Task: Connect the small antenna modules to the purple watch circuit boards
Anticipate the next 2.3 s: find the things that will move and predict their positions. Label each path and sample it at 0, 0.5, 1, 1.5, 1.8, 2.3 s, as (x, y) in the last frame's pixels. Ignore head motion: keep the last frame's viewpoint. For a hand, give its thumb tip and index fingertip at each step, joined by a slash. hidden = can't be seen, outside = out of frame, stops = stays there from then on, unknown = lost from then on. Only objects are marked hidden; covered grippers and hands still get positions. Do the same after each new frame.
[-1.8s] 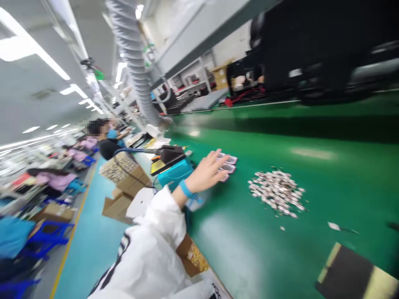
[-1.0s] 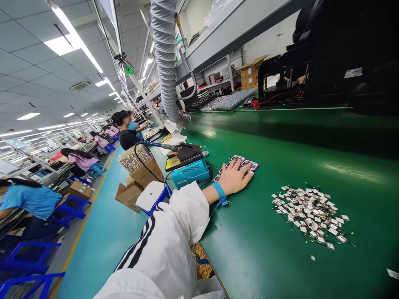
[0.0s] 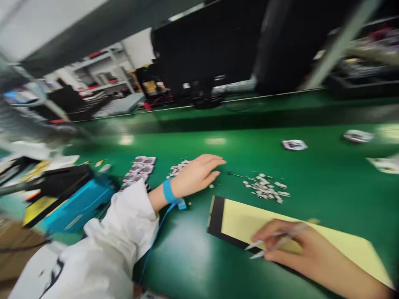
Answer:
purple watch case with circuit board: (294, 145) (294, 145) (294, 145) (294, 145) (294, 145) (274, 143)
metal tweezers with white tips: (282, 238) (299, 239) (261, 212) (233, 192) (335, 121) (272, 141)
left hand: (219, 174)/(225, 165) (235, 183)/(238, 177) (231, 188)/(239, 177) (243, 191)/(243, 178) (244, 197)/(245, 180) (247, 196)/(245, 181)
right hand: (261, 256)/(258, 249) (310, 272)/(274, 236) unknown

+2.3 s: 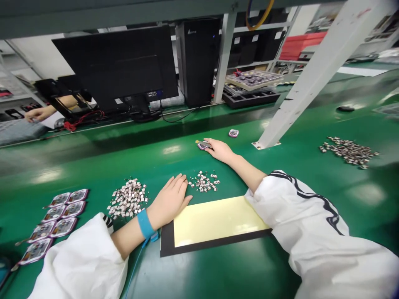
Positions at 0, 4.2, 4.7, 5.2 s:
purple watch case with circuit board: (203, 145) (191, 213) stops
metal tweezers with white tips: (202, 144) hidden hidden (212, 197)

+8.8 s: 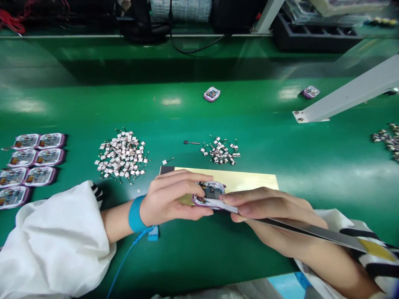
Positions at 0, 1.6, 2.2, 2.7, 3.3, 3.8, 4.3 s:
purple watch case with circuit board: (209, 194) (96, 231) (34, 206) hidden hidden (32, 197) (32, 197)
purple watch case with circuit board: (212, 95) (212, 95) (212, 95) (212, 95) (192, 88) (203, 179) (204, 183)
metal tweezers with white tips: (293, 228) hidden hidden hidden (270, 200) (261, 195) (270, 233)
left hand: (215, 214)/(205, 198) (125, 237)/(116, 229) (38, 216)/(45, 209) (129, 163)/(148, 141) (193, 97)/(194, 77) (205, 191)/(203, 162) (204, 196)/(206, 186)

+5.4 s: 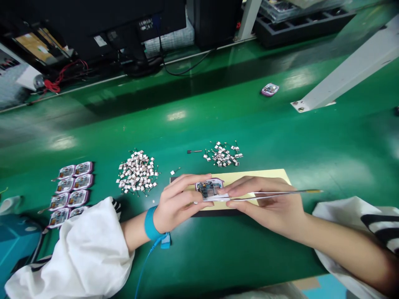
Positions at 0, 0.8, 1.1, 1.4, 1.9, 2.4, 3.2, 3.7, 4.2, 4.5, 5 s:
purple watch case with circuit board: (209, 189) (208, 195) (208, 194) (208, 195) (208, 195) (209, 195) (177, 206) (67, 250) (50, 241) (53, 236) (53, 236)
purple watch case with circuit board: (270, 90) (270, 90) (270, 90) (270, 90) (270, 90) (270, 90) (270, 90) (270, 90) (270, 90) (270, 90) (236, 103)
metal tweezers with white tips: (262, 195) (269, 206) (271, 209) (271, 207) (274, 210) (280, 215) hidden hidden hidden (265, 91) (239, 95)
left hand: (210, 205)/(205, 203) (216, 213)/(206, 201) (215, 212)/(206, 201) (215, 213)/(205, 201) (214, 212)/(206, 201) (216, 215)/(205, 199) (174, 229)/(169, 219) (60, 265)/(66, 256) (56, 255)/(58, 242) (156, 244)/(165, 229) (205, 204)/(218, 195)
right hand: (229, 203)/(229, 197) (232, 209)/(235, 209) (231, 207)/(233, 209) (233, 209)/(234, 209) (233, 209)/(232, 212) (236, 210)/(234, 216) unknown

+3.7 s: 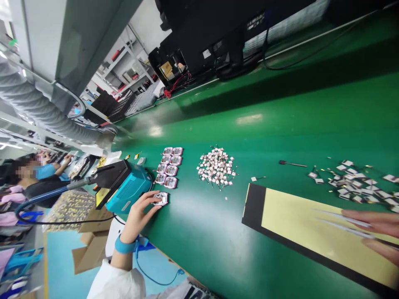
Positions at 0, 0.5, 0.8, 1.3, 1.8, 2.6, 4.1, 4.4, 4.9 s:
purple watch case with circuit board: (161, 199) (156, 188) stops
purple watch case with circuit board: outside outside outside outside (329, 227) (329, 221) (332, 224) (342, 224) (352, 228)
yellow sheet with black backing: (324, 237) (324, 237) (324, 237) (375, 247) (390, 250) stops
left hand: (160, 206)/(161, 202) (160, 198)/(160, 191) (233, 236)/(245, 229) (307, 233)/(339, 234) (319, 241)/(316, 225) (305, 228)/(331, 213) (311, 233)/(328, 235) (319, 235)/(317, 232) (324, 247)/(322, 237)

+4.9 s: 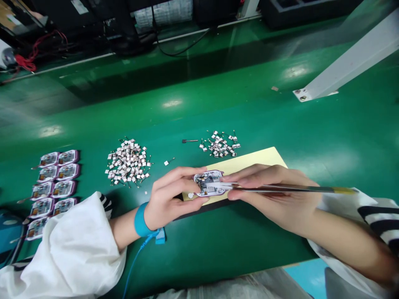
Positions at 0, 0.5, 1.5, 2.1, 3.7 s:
purple watch case with circuit board: (209, 183) (209, 185) (210, 189) (209, 190) (50, 261)
metal tweezers with white tips: (284, 189) (276, 179) (284, 200) (291, 198) hidden
left hand: (206, 200)/(202, 195) (204, 203)/(206, 200) (210, 206)/(205, 195) (210, 207)/(205, 192) (52, 273)/(52, 274)
right hand: (230, 198)/(243, 190) (232, 198)/(243, 186) (241, 211)/(244, 198) (236, 211)/(244, 198) unknown

